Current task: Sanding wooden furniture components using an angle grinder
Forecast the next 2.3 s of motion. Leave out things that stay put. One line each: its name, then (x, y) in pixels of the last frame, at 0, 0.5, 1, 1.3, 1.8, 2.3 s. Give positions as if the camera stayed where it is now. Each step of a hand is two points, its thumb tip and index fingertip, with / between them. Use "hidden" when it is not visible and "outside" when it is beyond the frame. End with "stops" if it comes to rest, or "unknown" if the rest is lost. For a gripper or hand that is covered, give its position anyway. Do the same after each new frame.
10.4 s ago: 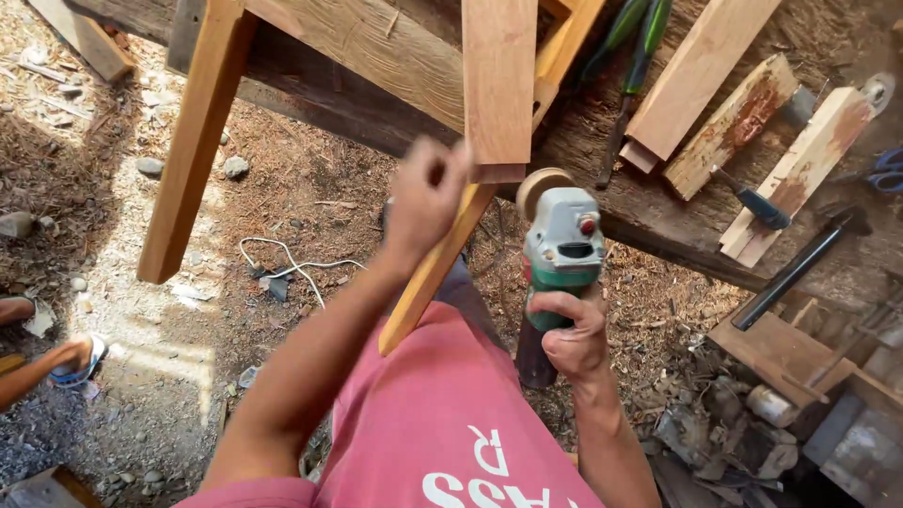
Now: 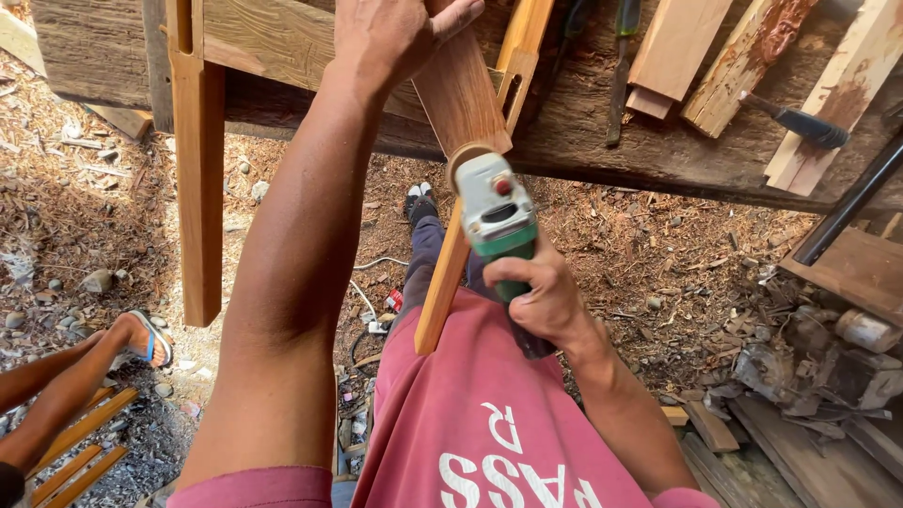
green angle grinder: (502, 240) (553, 222) (615, 240) (654, 240) (870, 214) (876, 166)
reddish wooden slat with tenon ends: hidden (447, 50) outside stops
right hand: (523, 288)/(490, 280) (564, 280)/(530, 265) (600, 299)/(586, 278) (637, 291)/(628, 278) outside/(881, 251) (806, 202)/(826, 173)

